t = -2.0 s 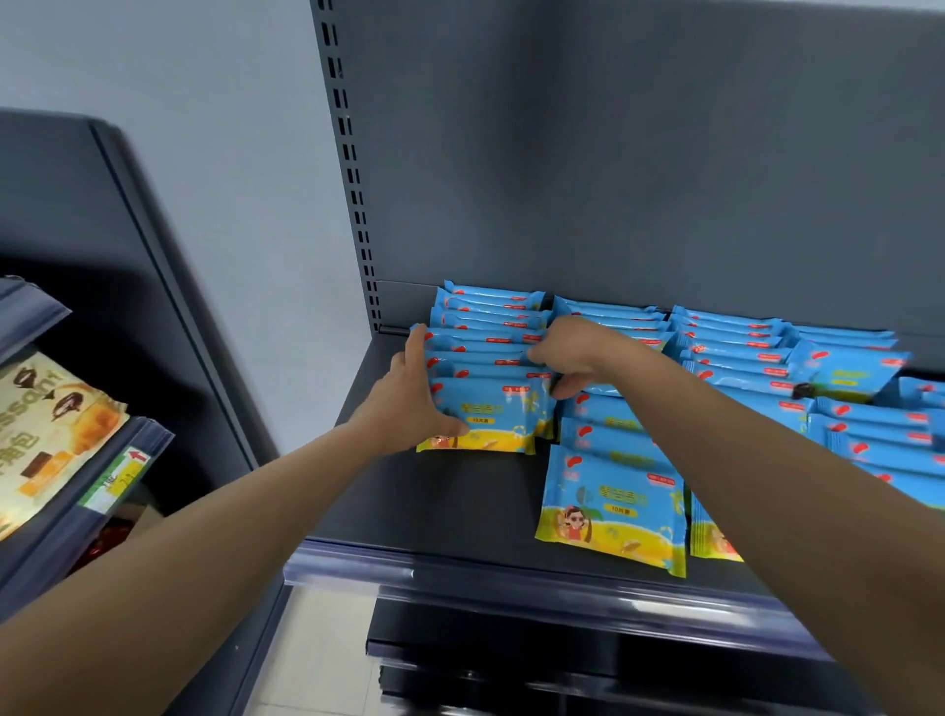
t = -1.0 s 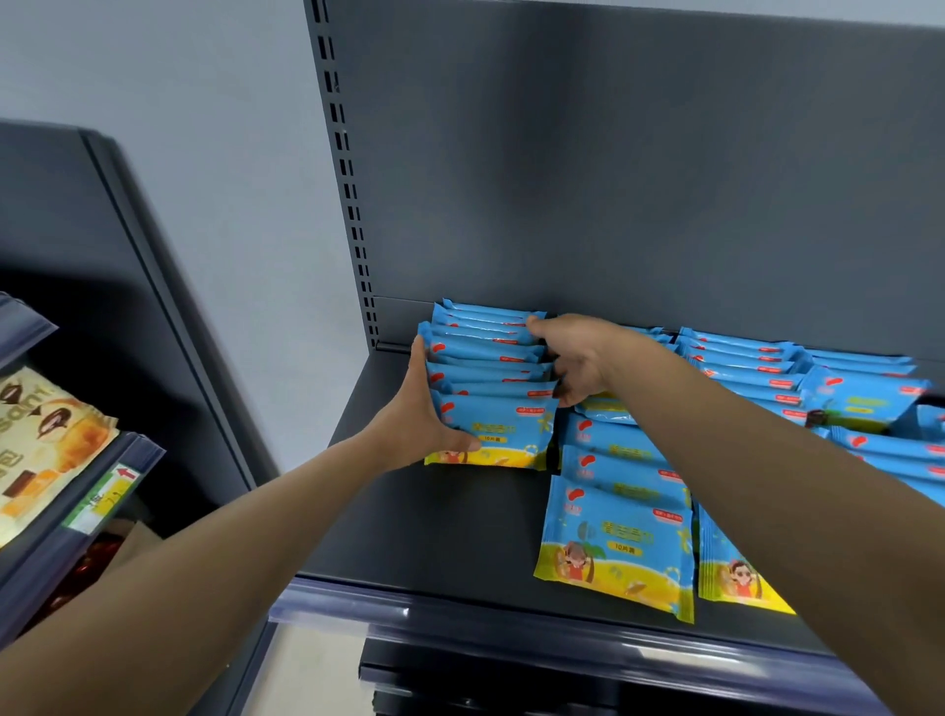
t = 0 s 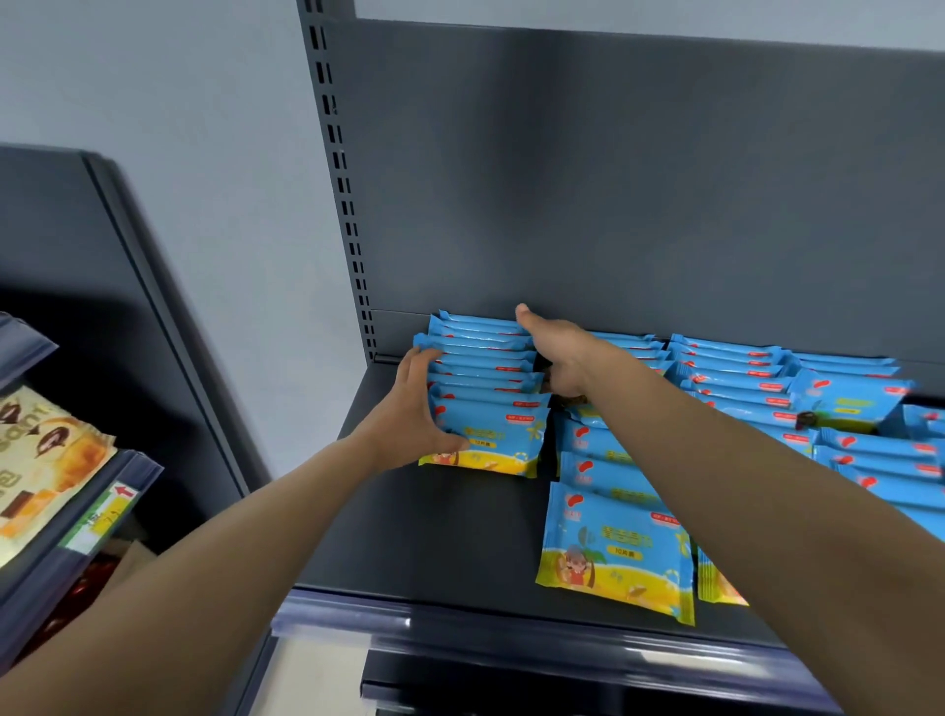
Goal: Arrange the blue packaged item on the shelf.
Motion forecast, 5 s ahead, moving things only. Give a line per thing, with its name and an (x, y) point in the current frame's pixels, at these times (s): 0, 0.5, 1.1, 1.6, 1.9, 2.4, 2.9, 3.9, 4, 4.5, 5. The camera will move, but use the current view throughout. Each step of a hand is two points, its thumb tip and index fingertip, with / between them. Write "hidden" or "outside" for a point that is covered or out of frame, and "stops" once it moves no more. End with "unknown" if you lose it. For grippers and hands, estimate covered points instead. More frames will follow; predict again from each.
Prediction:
row of blue wet wipe packs: (484, 393) (484, 391) (471, 391) (473, 392) (469, 391) (466, 392) (463, 390) (454, 386) stops
row of blue wet wipe packs: (608, 472) (608, 472) (608, 472) (608, 472) (608, 472) (608, 472) (608, 472) (608, 472) (608, 472) (621, 468) (622, 447)
left hand: (469, 444)/(448, 351) (464, 443)/(438, 336) (455, 441)/(436, 352) (459, 436)/(430, 341) (451, 439)/(438, 347) (440, 451)/(413, 339) (440, 441)/(419, 346) (548, 439)/(548, 386) (583, 472)/(580, 421) (605, 563)/(593, 460) (607, 527)/(585, 452)
right hand: (512, 301)/(525, 334) (512, 296)/(508, 331) (497, 340)/(488, 350) (471, 385)/(496, 334) (494, 440)/(491, 344) (493, 438)/(522, 345) (491, 436)/(514, 359) (584, 376)/(575, 346) (603, 387)/(589, 356) (656, 438)/(633, 408) (652, 385)/(640, 362)

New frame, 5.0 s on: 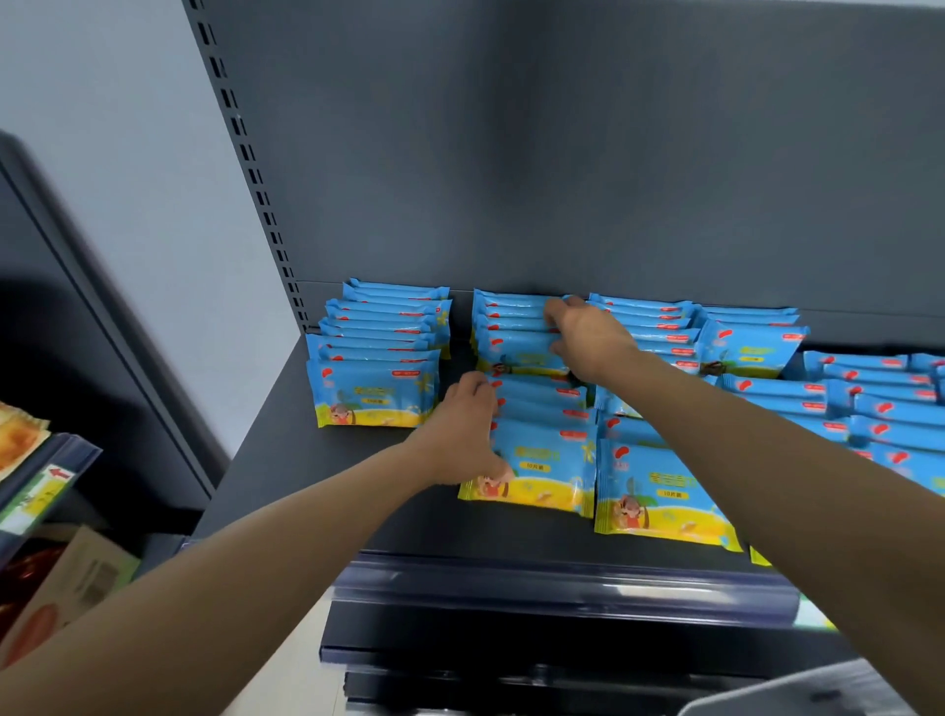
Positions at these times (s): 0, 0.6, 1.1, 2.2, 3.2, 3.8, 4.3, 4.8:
row of blue wet wipe packs: (529, 399) (533, 380) (538, 377) (541, 374) (531, 354) (511, 351) (505, 355) (499, 357)
left hand: (513, 473)/(498, 406) (517, 440)/(506, 360) (532, 445)/(512, 379) (542, 433)/(523, 392) (522, 393)/(499, 309) (512, 386)/(482, 303) (505, 373)/(469, 301) (457, 405)/(456, 305)
right hand: (564, 340)/(554, 319) (546, 336)/(550, 310) (546, 331)/(552, 311) (544, 331)/(552, 300) (533, 297)/(562, 278) (552, 310)/(544, 307) (544, 298)/(541, 300) (517, 383)/(521, 297)

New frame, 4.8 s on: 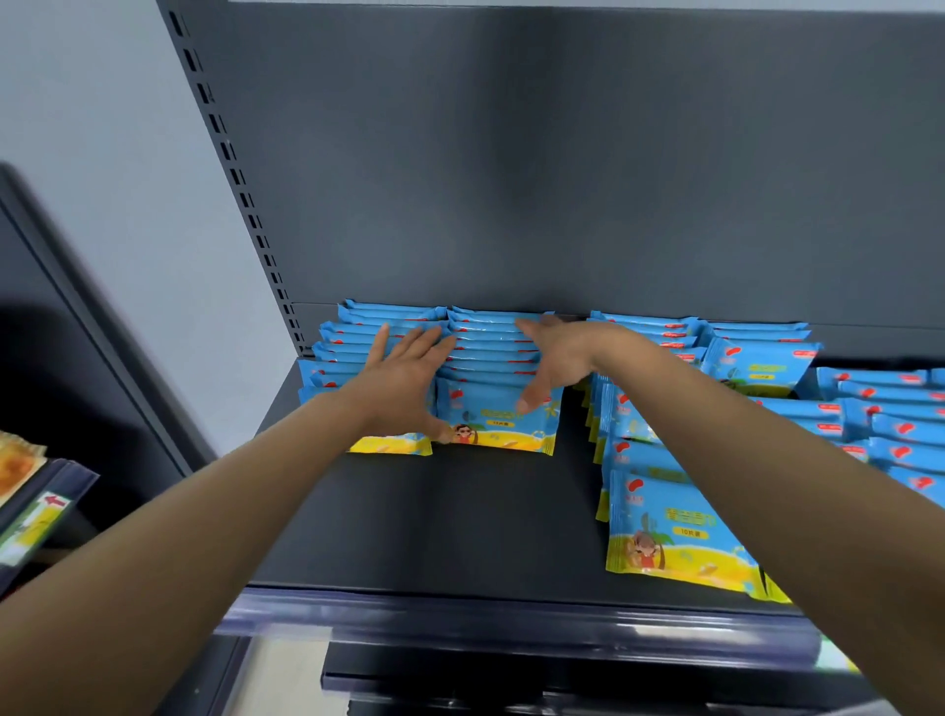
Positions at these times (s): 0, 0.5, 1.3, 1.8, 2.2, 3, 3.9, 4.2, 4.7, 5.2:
row of blue wet wipe packs: (661, 455) (661, 455) (661, 455) (661, 455) (661, 430) (644, 400) (625, 386) (627, 389) (624, 388) (619, 387)
left hand: (454, 431)/(452, 327) (399, 432)/(410, 330) (388, 443)/(407, 323) (631, 494)/(636, 409) (659, 552)/(652, 433) (644, 451)/(635, 373) (640, 435)/(606, 366) (622, 431)/(591, 374) (622, 426)/(595, 378) (596, 441)/(583, 385)
right hand: (516, 408)/(520, 317) (531, 415)/(497, 329) (485, 406)/(491, 320) (697, 404)/(695, 362) (698, 410)/(683, 335) (640, 364)/(655, 327) (663, 359)/(668, 358) (655, 364)/(674, 375) (667, 380)/(689, 379) (666, 386)/(680, 387)

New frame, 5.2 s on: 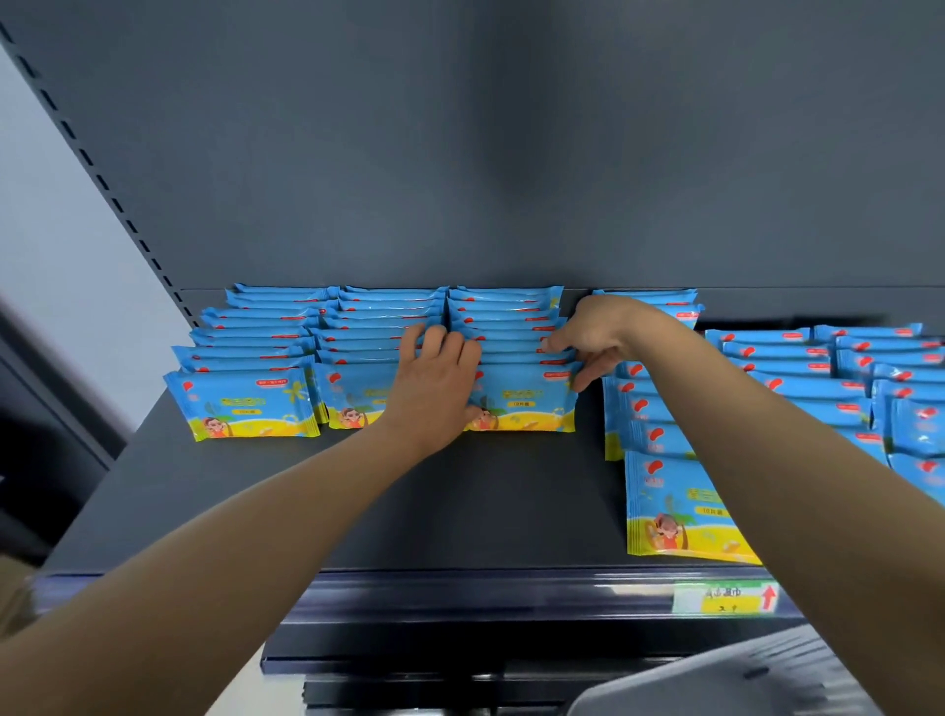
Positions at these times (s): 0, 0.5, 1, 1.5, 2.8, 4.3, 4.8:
row of blue wet wipe packs: (660, 413) (660, 413) (660, 413) (660, 413) (675, 417) (664, 360) (659, 359)
single blue wet wipe pack: (687, 511) (687, 511) (687, 511) (687, 511) (692, 501) (655, 395) (659, 395)
left hand: (480, 413)/(465, 358) (494, 421)/(483, 343) (546, 446)/(543, 372) (676, 517)/(671, 439) (692, 506)/(661, 406) (638, 401)/(612, 306) (644, 398)/(622, 308)
right hand: (541, 354)/(563, 355) (564, 333)/(597, 355) (626, 422)/(643, 366) (752, 450)/(757, 386) (677, 415)/(659, 364) (695, 302)/(696, 304) (676, 311)/(669, 290)

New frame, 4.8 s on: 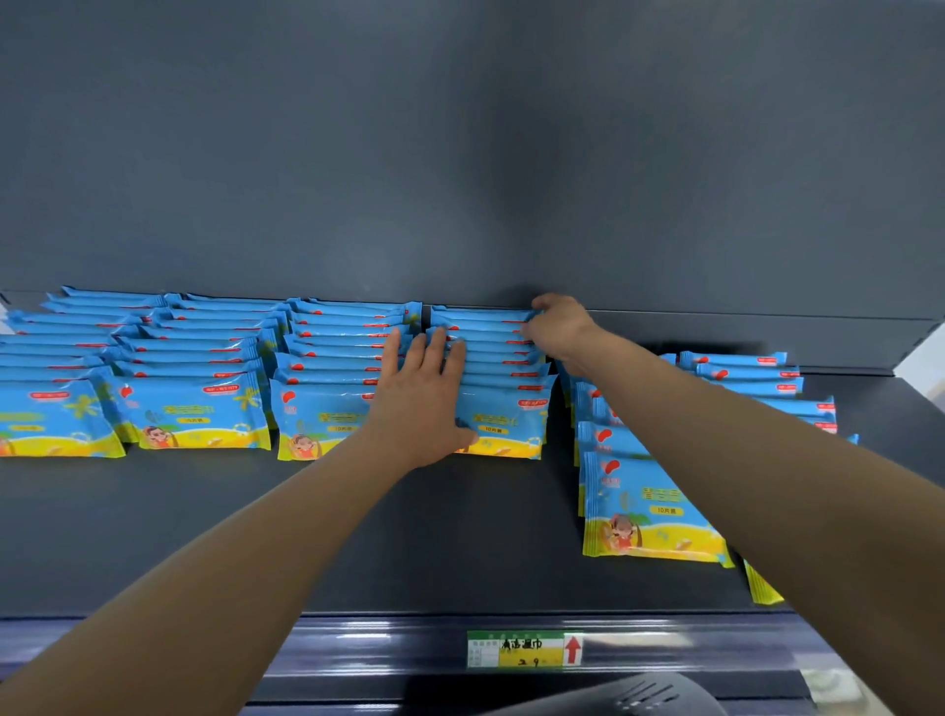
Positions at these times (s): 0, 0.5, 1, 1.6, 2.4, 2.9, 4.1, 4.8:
row of blue wet wipe packs: (638, 461) (638, 461) (638, 461) (638, 461) (638, 461) (638, 461) (639, 450) (620, 375)
left hand: (483, 422)/(462, 326) (472, 419)/(423, 330) (469, 424)/(416, 341) (471, 431)/(459, 335) (602, 489)/(595, 407) (646, 511)/(656, 423) (642, 499)/(623, 400) (607, 413)/(584, 355)
right hand: (530, 331)/(532, 310) (546, 338)/(543, 340) (540, 359)/(536, 360) (550, 361)/(536, 351) (660, 389)/(646, 367) (698, 421)/(679, 371) (628, 406)/(625, 378) (621, 314)/(591, 300)

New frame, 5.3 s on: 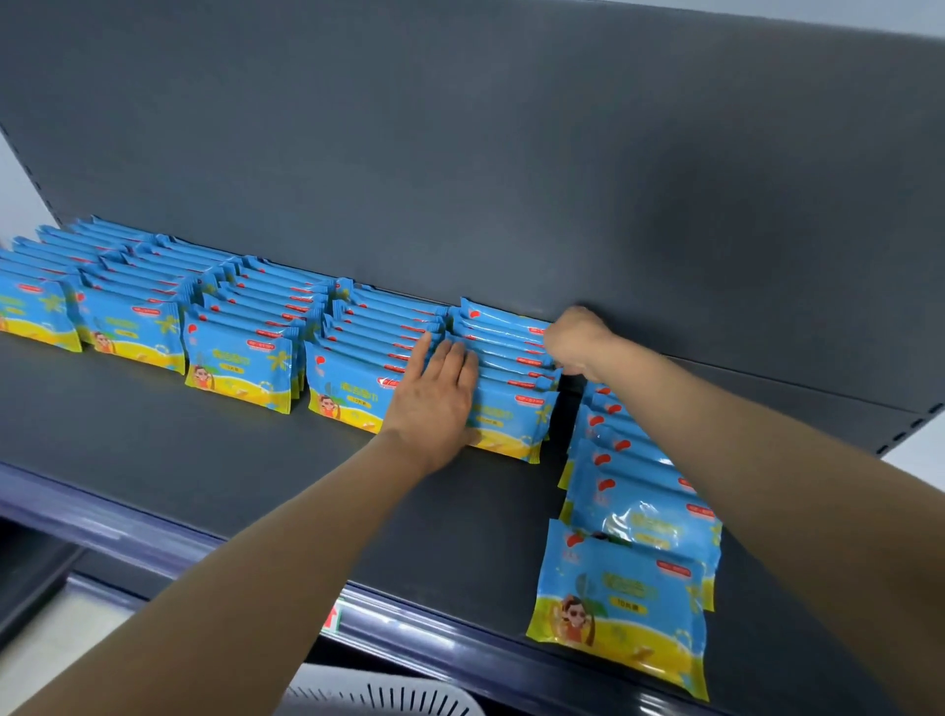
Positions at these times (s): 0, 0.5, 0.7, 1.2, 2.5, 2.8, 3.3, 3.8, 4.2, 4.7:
row of blue wet wipe packs: (635, 524) (635, 524) (635, 524) (635, 524) (635, 524) (635, 524) (635, 524) (635, 524) (637, 519) (639, 496)
single blue wet wipe pack: (351, 391) (351, 391) (351, 391) (351, 391) (361, 400) (466, 432) (482, 416) (490, 420) (476, 415) (476, 415)
left hand: (486, 423)/(475, 339) (485, 408)/(483, 335) (483, 407)/(483, 334) (442, 403)/(434, 314) (323, 419)/(359, 391) (465, 406)/(495, 391) (452, 413)/(479, 366) (481, 426)/(495, 369) (600, 627)/(620, 498) (616, 552)/(619, 465)
right hand: (557, 339)/(555, 344) (567, 339)/(557, 344) (561, 342)/(560, 344) (556, 334)/(555, 343) (481, 406)/(504, 329) (536, 337)/(546, 316) (575, 342)/(575, 332) (606, 355)/(608, 332) (669, 420)/(687, 386) (652, 407)/(670, 408)

